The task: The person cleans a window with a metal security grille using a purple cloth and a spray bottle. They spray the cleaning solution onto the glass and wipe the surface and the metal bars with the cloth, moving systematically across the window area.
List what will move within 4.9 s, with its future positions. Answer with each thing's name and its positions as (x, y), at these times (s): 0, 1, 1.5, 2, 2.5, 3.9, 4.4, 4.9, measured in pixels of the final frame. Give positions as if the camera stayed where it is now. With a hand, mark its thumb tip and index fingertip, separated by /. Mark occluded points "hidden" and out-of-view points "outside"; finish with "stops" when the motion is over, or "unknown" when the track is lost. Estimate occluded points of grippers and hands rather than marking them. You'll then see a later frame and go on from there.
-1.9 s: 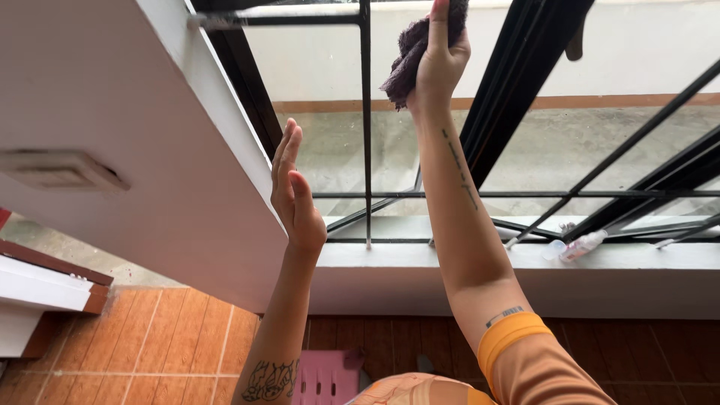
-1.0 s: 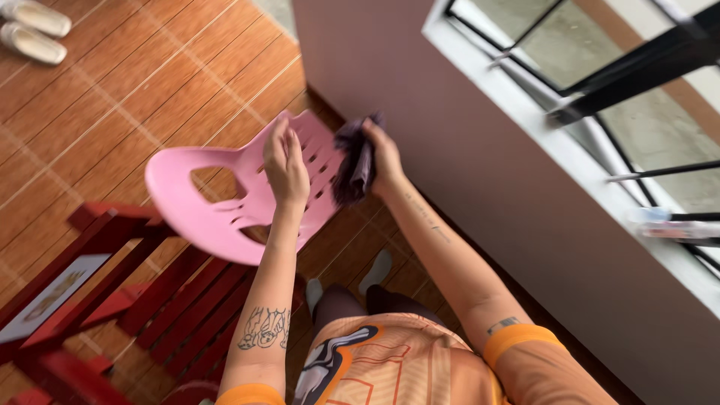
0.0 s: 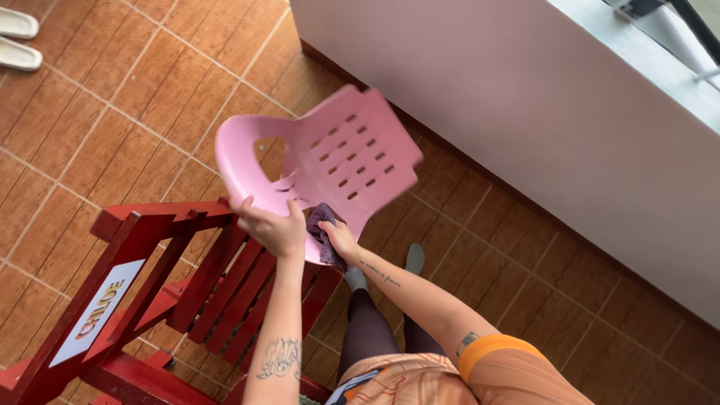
purple cloth: (326, 232) (585, 28) outside outside outside hidden hidden hidden
pink plastic chair: (315, 174) (448, 71) stops
left hand: (287, 203)/(252, 196) outside outside outside outside unknown
right hand: (321, 224)/(315, 227) (656, 12)/outside outside outside outside unknown

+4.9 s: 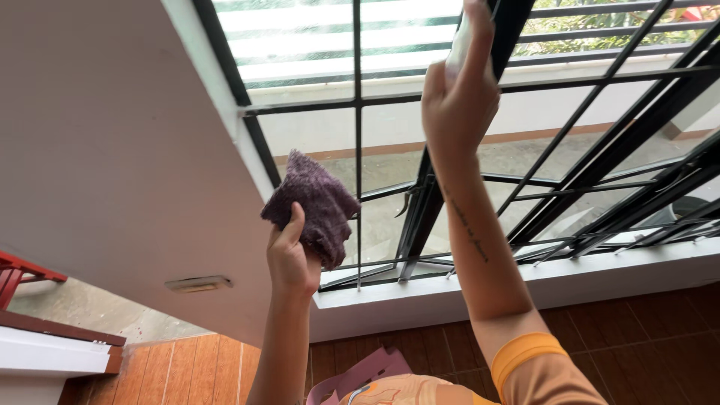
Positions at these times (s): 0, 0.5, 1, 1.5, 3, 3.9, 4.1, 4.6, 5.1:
purple cloth: (314, 205) (305, 235) (365, 261) (425, 296) (430, 274) (374, 72) (351, 43) (325, 26) (341, 43)
small clear spray bottle: (458, 51) (374, 167) (430, 213) (475, 287) hidden (476, 303) (476, 303) (476, 303) hidden
left hand: (294, 205)/(299, 192) (284, 233)/(287, 220) (347, 252)/(358, 249) (420, 283)/(424, 287) (407, 256)/(412, 251) (257, 119)/(256, 92) (263, 103)/(240, 65) (314, 63)/(317, 36) (383, 79)/(356, 12)
right hand: (451, 54)/(481, 10) (372, 172)/(372, 142) (417, 217)/(442, 189) (468, 286)/(479, 280) (446, 267)/(443, 251) (375, 50)/(373, 10) (313, 67)/(314, 19) (299, 65)/(292, 16) (431, 19)/outside

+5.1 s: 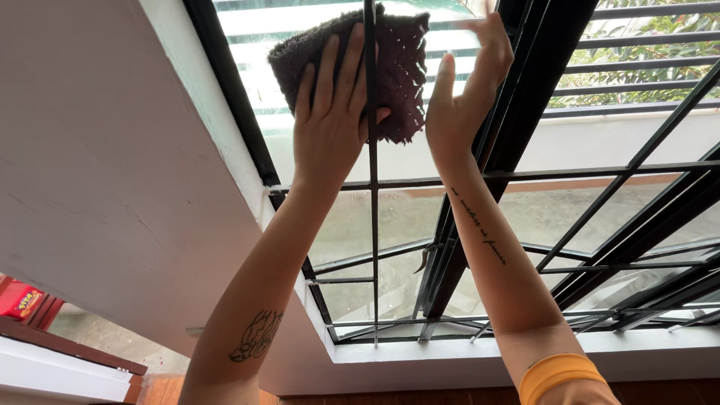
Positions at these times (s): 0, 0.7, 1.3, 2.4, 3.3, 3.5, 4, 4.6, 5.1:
purple cloth: (354, 73) (425, 65) (292, 67) (425, 44) (308, 76) (313, 112) (295, 80) (403, 36) (364, 41)
left hand: (395, 108)/(370, 45) (436, 123)/(464, 55) (350, 86)/(299, 28) (439, 90)/(448, 9) (357, 90)/(296, 33) (359, 132)/(310, 91) (355, 70)/(265, 25) (411, 58)/outside (410, 91)/(399, 13)
right hand: (446, 51)/(460, 23) (504, 59)/(482, 42) (508, 64)/(494, 42) (501, 85)/(484, 60) (515, 68)/(530, 40) (515, 68)/(532, 35) (515, 75)/(515, 40) (504, 80)/(490, 58) (405, 80)/(417, 30)

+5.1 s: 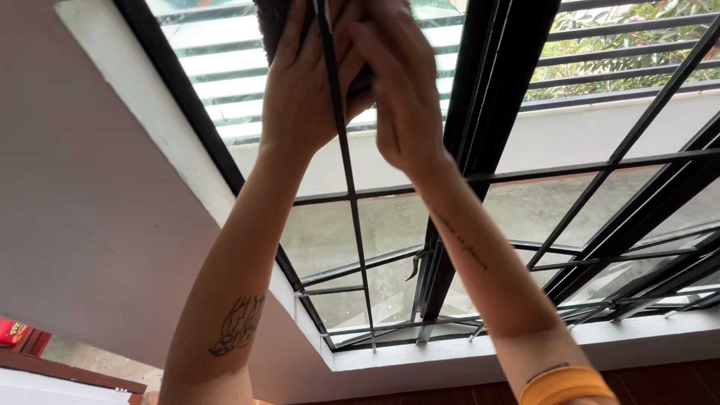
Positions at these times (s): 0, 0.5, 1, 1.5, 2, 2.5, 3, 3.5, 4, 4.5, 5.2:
purple cloth: (332, 36) (307, 68) (359, 58) (393, 44) (393, 34) (386, 64) (404, 199) (382, 113) (391, 92) (381, 114) (269, 109)
left hand: (385, 85)/(367, 6) (276, 78)/(226, 14) (212, 84)/(199, 25) (230, 139)/(181, 66) (218, 152)/(177, 83) (223, 180)/(187, 108) (263, 246)/(246, 200) (264, 258)/(257, 223) (246, 224)/(219, 154) (238, 179)/(189, 107) (225, 188)/(169, 123)
right hand: (376, 74)/(383, 21) (339, 74)/(329, 29) (337, 81)/(348, 19) (334, 59)/outside (335, 42)/outside (391, 63)/(411, 24) (399, 206)/(410, 188) (340, 130)/(381, 84) (340, 123)/(377, 76) (341, 129)/(376, 80) (242, 152)/(220, 105)

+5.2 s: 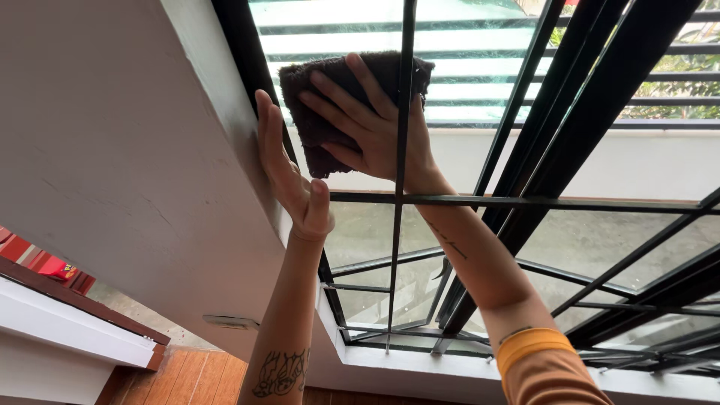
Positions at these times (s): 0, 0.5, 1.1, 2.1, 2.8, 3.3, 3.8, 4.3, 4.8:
purple cloth: (351, 107) (353, 106) (308, 57) (400, 88) (488, 67) (347, 96) (432, 128) (436, 190) (423, 175)
left hand: (315, 179)/(274, 109) (394, 147)/(382, 78) (312, 38)/(261, 6) (395, 124)/(426, 72) (349, 139)/(314, 83) (348, 154)/(292, 93) (347, 157)/(287, 89) (350, 169)/(312, 116) (354, 254)/(324, 220)
right hand: (317, 144)/(308, 97) (341, 130)/(358, 80) (378, 153)/(389, 115) (405, 149)/(419, 116) (459, 62)/(533, 19) (310, 149)/(306, 90) (378, 155)/(445, 106) (411, 183)/(460, 171) (378, 190)/(418, 159)

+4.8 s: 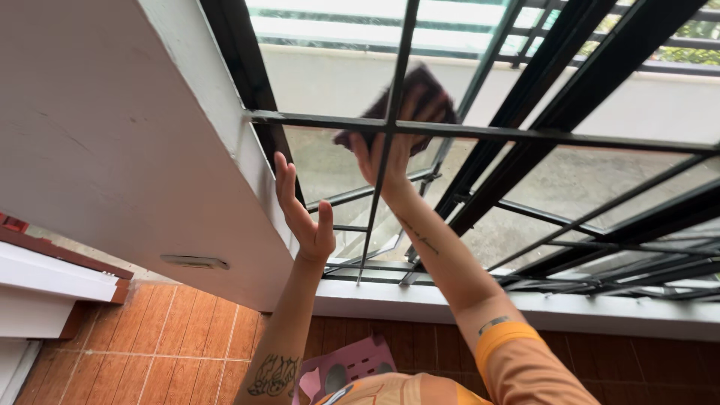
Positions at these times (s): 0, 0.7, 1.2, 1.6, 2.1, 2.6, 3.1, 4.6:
purple cloth: (399, 115) (337, 75) (320, 155) (329, 168) (404, 174) (426, 148) (457, 125) (331, 129)
left hand: (325, 202)/(290, 166) (309, 208)/(276, 169) (306, 212)/(275, 185) (307, 211)/(281, 182) (320, 205)/(306, 176) (316, 204)/(310, 177) (320, 201)/(314, 170) (295, 211)/(277, 154)
right hand: (351, 133)/(394, 95) (297, 129)/(293, 83) (311, 186)/(281, 177) (305, 184)/(286, 173) (369, 184)/(384, 160) (388, 146)/(433, 130) (421, 127)/(468, 108) (300, 165)/(287, 135)

